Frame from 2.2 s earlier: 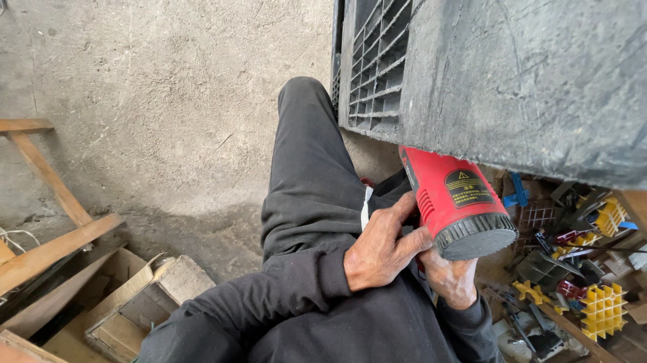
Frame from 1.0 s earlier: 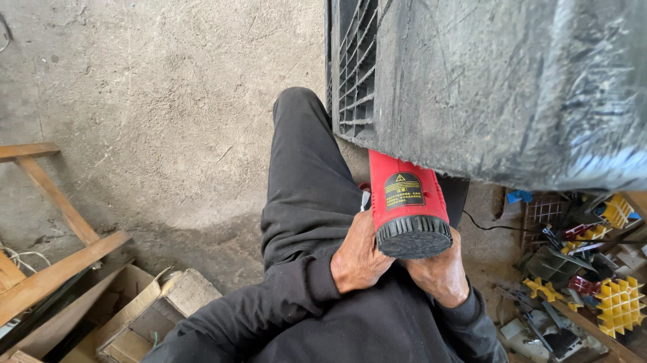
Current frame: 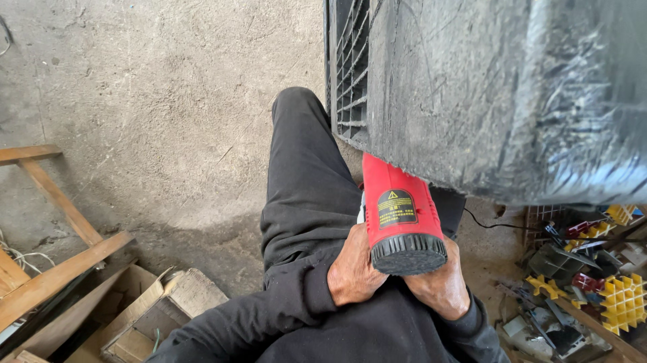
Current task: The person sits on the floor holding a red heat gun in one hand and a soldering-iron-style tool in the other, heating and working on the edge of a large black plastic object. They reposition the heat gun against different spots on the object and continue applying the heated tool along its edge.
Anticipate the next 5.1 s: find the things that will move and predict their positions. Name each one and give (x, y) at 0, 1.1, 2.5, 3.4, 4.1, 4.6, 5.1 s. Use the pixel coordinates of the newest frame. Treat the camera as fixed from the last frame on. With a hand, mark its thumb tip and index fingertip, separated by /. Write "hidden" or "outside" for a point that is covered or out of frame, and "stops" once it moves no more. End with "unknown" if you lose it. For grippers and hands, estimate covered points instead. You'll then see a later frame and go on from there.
red heat gun: (400, 207) (403, 196) (398, 194) (393, 200) (387, 195) (403, 191) (419, 186)
left hand: (407, 245)/(416, 230) (408, 214)/(414, 196) (410, 193)/(405, 173) (406, 194)/(401, 181) (408, 196)/(402, 182) (409, 193)/(401, 196) (417, 184)/(401, 182)
right hand: (395, 253)/(395, 236) (386, 230)/(393, 216) (392, 202)/(395, 190) (389, 208)/(391, 193) (403, 207)/(394, 192) (409, 201)/(399, 186) (401, 193)/(403, 180)

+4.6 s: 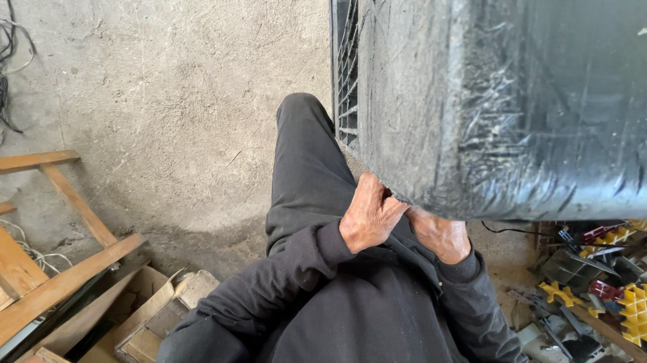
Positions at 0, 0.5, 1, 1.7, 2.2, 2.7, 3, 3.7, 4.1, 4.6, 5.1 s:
red heat gun: (408, 193) (424, 188) (448, 151) (447, 151) (446, 160) (441, 190) (438, 196) (384, 214) (403, 266) outside outside
left hand: (413, 194)/(406, 198) (422, 186)/(406, 184) (431, 173)/(425, 142) (434, 171)/(424, 143) (433, 193)/(427, 158) (434, 241)/(430, 206) (434, 252)/(431, 213) (385, 256)/(398, 241) (401, 294)/(415, 281) (612, 346)/outside outside
right hand: (415, 203)/(405, 188) (406, 195)/(408, 182) (422, 180)/(429, 167) (422, 178)/(427, 161) (421, 200)/(431, 180) (419, 248)/(422, 233) (423, 256)/(422, 243) (391, 280)/(401, 230) (445, 324)/(411, 275) (570, 319)/(633, 315) outside

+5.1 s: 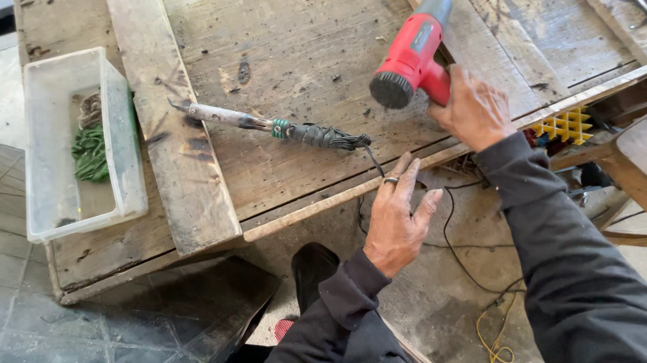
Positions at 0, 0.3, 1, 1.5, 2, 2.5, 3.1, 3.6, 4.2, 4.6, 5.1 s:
red heat gun: (414, 50) (413, 53) (380, 61) hidden hidden hidden hidden hidden hidden hidden hidden
green-handled soldering iron: (280, 128) (280, 128) (363, 170) outside outside outside outside outside outside outside outside
left hand: (439, 195)/(416, 159) (433, 200)/(414, 168) (333, 303)/(333, 274) outside/(350, 346) (216, 347)/(238, 341) (211, 347)/(229, 334) (199, 343)/(219, 311) (216, 334)/(227, 317) (207, 351)/(220, 334) (210, 359)/outside outside/(223, 352)
right hand: (434, 111)/(456, 76) (425, 99)/(448, 58) (411, 181)/(426, 172) (349, 344)/(340, 341) (231, 329)/(213, 315) (261, 362)/outside outside/(184, 352) outside/(179, 356) outside outside outside

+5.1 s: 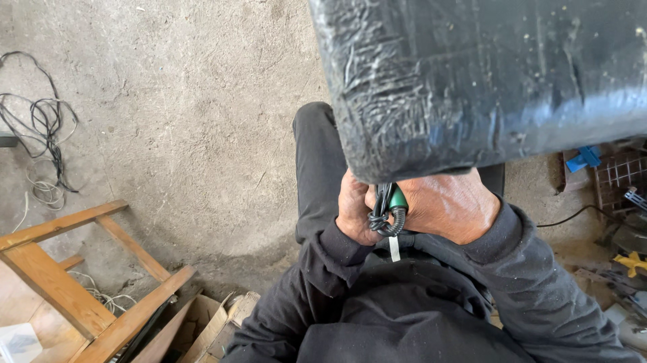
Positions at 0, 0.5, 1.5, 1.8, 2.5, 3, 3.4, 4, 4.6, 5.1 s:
green-handled soldering iron: (388, 202) (390, 214) (395, 225) (399, 229) (425, 230) (445, 227) (460, 221) (455, 238) (461, 242) (466, 232)
left hand: (368, 149)/(405, 158) (371, 159)/(407, 164) (380, 174)/(408, 178) (383, 177)/(410, 178) (393, 185)/(407, 165) (400, 185)/(410, 158) (403, 173)/(417, 150) (418, 194)/(429, 165) (420, 194)/(427, 183) (417, 179)/(421, 160)
right hand: (371, 190)/(372, 161) (373, 198)/(370, 165) (377, 208)/(376, 177) (382, 215)/(387, 198) (399, 213)/(403, 192) (412, 187)/(423, 162) (419, 184)/(424, 158) (433, 201)/(430, 177) (434, 230)/(435, 199) (437, 208)/(442, 186)

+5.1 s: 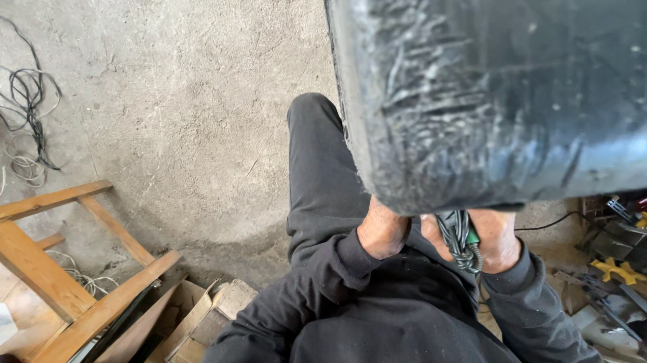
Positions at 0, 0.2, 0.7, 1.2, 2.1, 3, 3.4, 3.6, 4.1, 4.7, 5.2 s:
green-handled soldering iron: (458, 235) (473, 234) (443, 222) (435, 236) (426, 240) (428, 201) (431, 198) (435, 207) (441, 206) (468, 204) (456, 223)
left hand: (413, 179)/(418, 160) (411, 175)/(419, 156) (404, 178)/(423, 171) (401, 180)/(425, 178) (404, 191)/(415, 173) (385, 147)/(410, 141) (403, 157)/(420, 154) (397, 155)/(416, 156) (412, 162)/(431, 162) (416, 156)/(432, 156) (409, 169)/(429, 179)
right hand: (431, 210)/(438, 189) (435, 211)/(434, 193) (421, 218)/(412, 179) (412, 227)/(408, 185) (413, 236)/(415, 230) (410, 195)/(405, 156) (407, 202)/(414, 181) (416, 208)/(412, 164) (416, 194)/(427, 164) (441, 204)/(434, 175) (436, 224)/(428, 176)

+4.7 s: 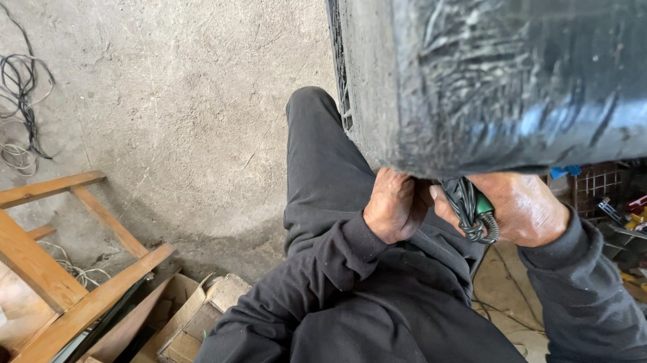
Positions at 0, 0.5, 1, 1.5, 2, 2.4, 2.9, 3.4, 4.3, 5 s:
green-handled soldering iron: (466, 203) (454, 221) (447, 220) (459, 224) (457, 229) (445, 235) (436, 218) (436, 214) (435, 212) (459, 210)
left hand: (415, 154)/(431, 154) (408, 167)/(428, 177) (421, 169)/(430, 183) (420, 171)/(433, 179) (411, 175)/(428, 191) (404, 181)/(431, 184) (406, 190)/(432, 193) (410, 180)/(444, 181) (402, 161)/(428, 173) (411, 146)/(430, 129)
right hand: (440, 202)/(434, 173) (434, 222)/(428, 174) (423, 214)/(434, 185) (431, 216)/(437, 180) (434, 228)/(431, 188) (425, 235)/(420, 197) (423, 246)/(421, 206) (427, 244)/(419, 198) (419, 207)/(417, 166) (428, 198)/(432, 164)

